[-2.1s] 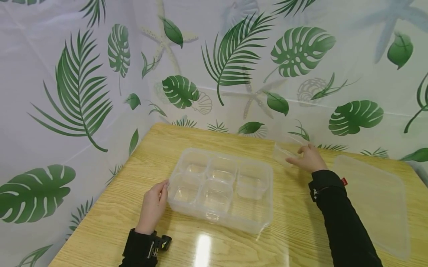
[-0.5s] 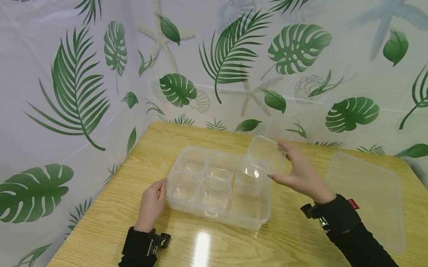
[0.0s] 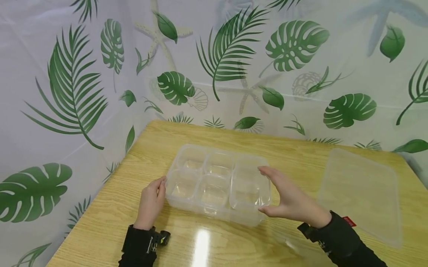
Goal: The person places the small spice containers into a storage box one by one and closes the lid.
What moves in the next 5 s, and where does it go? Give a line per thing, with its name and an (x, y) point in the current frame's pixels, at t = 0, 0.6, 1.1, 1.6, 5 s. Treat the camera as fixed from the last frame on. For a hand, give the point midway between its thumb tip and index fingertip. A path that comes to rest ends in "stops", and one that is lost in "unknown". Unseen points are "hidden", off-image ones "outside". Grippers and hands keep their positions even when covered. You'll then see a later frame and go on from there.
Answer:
small clear spice container: (250, 190) (250, 193) (248, 197) stops

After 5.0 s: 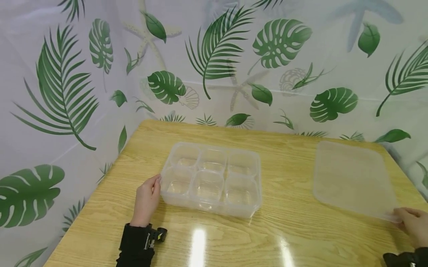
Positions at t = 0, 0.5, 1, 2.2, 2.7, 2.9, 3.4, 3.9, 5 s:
translucent plastic lid: hidden hidden (364, 177) (260, 202) (241, 192) (231, 180) (213, 173) stops
left hand: (171, 173) (172, 173) (172, 172) (192, 166) (186, 177) (180, 176) (169, 177) stops

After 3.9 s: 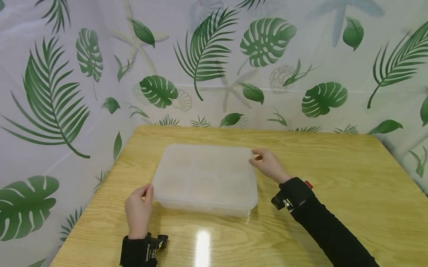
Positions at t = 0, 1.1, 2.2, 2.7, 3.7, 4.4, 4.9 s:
left hand: (164, 181) (164, 179) (165, 179) (166, 180) (172, 155) (181, 150) (180, 151)

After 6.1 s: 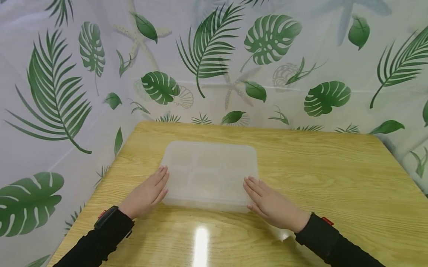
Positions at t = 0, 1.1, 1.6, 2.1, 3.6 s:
left hand: (179, 177) (177, 165) (177, 164) (175, 176) unknown
right hand: (249, 189) (258, 171) (258, 171) (256, 180) unknown

